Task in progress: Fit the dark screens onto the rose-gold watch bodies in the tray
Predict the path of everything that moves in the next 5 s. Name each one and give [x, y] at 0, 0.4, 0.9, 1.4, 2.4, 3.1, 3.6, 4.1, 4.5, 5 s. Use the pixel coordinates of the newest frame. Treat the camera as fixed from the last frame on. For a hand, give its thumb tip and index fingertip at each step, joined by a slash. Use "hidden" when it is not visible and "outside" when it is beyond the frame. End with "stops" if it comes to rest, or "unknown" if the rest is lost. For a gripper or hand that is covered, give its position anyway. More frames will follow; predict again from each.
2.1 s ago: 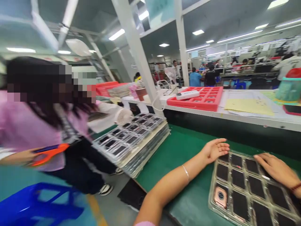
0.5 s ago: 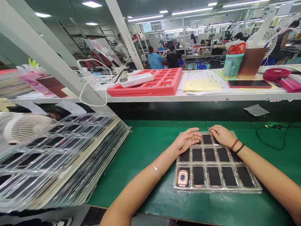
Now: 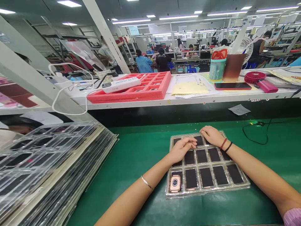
clear plastic tray: [205, 164] [205, 164] [205, 164] [205, 164] [205, 164] [205, 164] [207, 168] [216, 172] [212, 169] [212, 169]
thin black cable: [254, 139] [254, 139] [254, 139] [254, 139] [254, 139] [254, 139] [254, 139] [262, 140] [243, 142] [242, 144]
rose-gold watch body: [175, 183] [175, 183] [175, 183] [175, 183] [175, 183] [175, 183] [175, 183] [175, 183] [175, 183] [182, 188]
left hand: [194, 143]/[196, 142] [194, 146]/[198, 144] [194, 147]/[198, 144] [194, 148]/[199, 145] [193, 149]/[200, 147] [180, 157]/[184, 156] [172, 183]/[176, 163] [184, 153]/[188, 145] [184, 156]/[189, 148] [183, 159]/[188, 149]
right hand: [202, 131]/[200, 134] [202, 132]/[200, 135] [202, 133]/[200, 135] [202, 133]/[200, 135] [202, 134]/[200, 134] [202, 133]/[200, 132] [213, 140]/[210, 129] [291, 100]/[284, 104] [205, 175]/[206, 179] [195, 183]/[198, 188]

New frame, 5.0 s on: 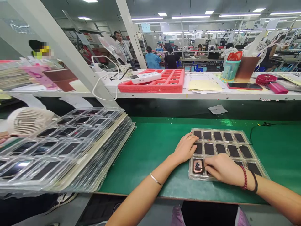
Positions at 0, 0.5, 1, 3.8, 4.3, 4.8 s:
clear plastic tray: [224, 153] [224, 153] [224, 153] hidden hidden [217, 150]
thin black cable: [251, 134] [256, 133] [258, 134] hidden hidden [271, 137]
rose-gold watch body: [198, 166] [201, 143] [208, 153] hidden hidden hidden
left hand: [195, 146]/[200, 139] [199, 149]/[200, 134] [204, 157]/[209, 147] unknown
right hand: [207, 165]/[210, 169] [205, 135]/[207, 140] [210, 134]/[209, 136] unknown

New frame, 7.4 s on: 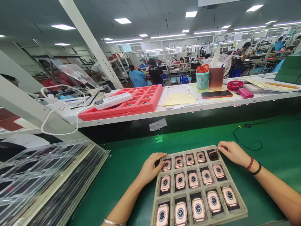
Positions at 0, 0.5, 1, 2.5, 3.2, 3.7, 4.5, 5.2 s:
beige compartment tray: [194, 183] [189, 192] stops
thin black cable: [245, 144] [245, 147] [241, 147] [245, 149] [246, 150] [244, 150] [243, 150] [248, 149]
rose-gold watch body: [214, 155] [212, 157] [210, 165] [214, 164] [207, 162] stops
rose-gold watch body: [219, 171] [219, 171] [219, 171] [219, 171] [222, 172] [223, 172] [223, 172] [210, 157]
left hand: [163, 161]/[167, 155] [164, 160]/[167, 154] [164, 162]/[166, 155] [165, 161]/[168, 155] [166, 161]/[168, 155] [166, 162]/[169, 156] [166, 161]/[169, 156] [192, 160]/[194, 145]
right hand: [219, 148]/[220, 152] [220, 148]/[218, 150] [216, 153]/[217, 155] [221, 154]/[221, 157] [225, 162]/[227, 169] [223, 166]/[227, 170] [222, 164]/[224, 168] [213, 151]/[215, 155]

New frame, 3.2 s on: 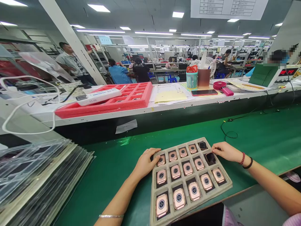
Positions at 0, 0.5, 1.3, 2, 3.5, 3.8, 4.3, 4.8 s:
rose-gold watch body: [210, 158] [211, 159] [211, 158] [201, 147] [205, 150] [201, 153] hidden hidden
rose-gold watch body: [219, 175] [219, 175] [219, 175] [219, 175] [219, 175] [219, 175] [207, 156] [205, 156]
left hand: [159, 155]/[161, 150] [160, 156]/[162, 151] [159, 155]/[162, 151] [185, 151]/[186, 137] [203, 154]/[207, 143] [201, 155]/[204, 148] [208, 170]/[206, 145] [205, 164]/[208, 150]
right hand: [212, 150]/[214, 155] [211, 152]/[214, 156] [210, 151]/[212, 155] [203, 141]/[204, 145] [209, 140]/[210, 142] [217, 149]/[218, 152] [212, 149]/[215, 154] [211, 152]/[211, 154]

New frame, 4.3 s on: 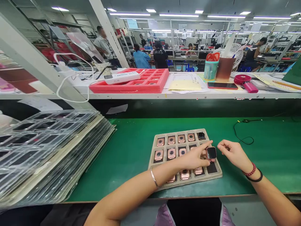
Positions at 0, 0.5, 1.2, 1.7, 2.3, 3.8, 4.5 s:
thin black cable: [241, 139] [240, 137] [231, 135] [230, 132] [234, 134] [238, 137] [238, 138]
rose-gold watch body: [212, 153] [209, 152] [211, 170] [221, 169] stops
rose-gold watch body: [191, 137] [191, 137] [190, 139] [196, 134] [200, 139] stops
left hand: [210, 166]/[212, 141] [208, 159]/[214, 147] [214, 191]/[223, 173] [194, 139]/[197, 125] [197, 137]/[201, 135] [202, 176]/[206, 152] [198, 173]/[203, 148]
right hand: [218, 147]/[220, 152] [216, 149]/[216, 152] [198, 135]/[199, 139] [201, 130]/[203, 134] [206, 128]/[205, 130] [214, 154]/[218, 157] [214, 169]/[217, 171]

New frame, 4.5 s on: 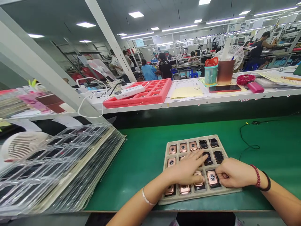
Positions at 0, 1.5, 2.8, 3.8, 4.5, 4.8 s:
thin black cable: [246, 143] [248, 143] [235, 132] hidden [240, 138] [239, 139]
rose-gold watch body: [189, 164] [189, 164] [189, 164] [191, 149] [194, 156] [192, 161]
left hand: [205, 183]/[209, 155] [215, 191]/[221, 174] [190, 152]/[194, 139] [193, 155]/[197, 142] [195, 161]/[200, 150] [194, 164]/[198, 156]
right hand: [223, 179]/[226, 181] [216, 148]/[215, 150] [197, 138]/[197, 141] unknown

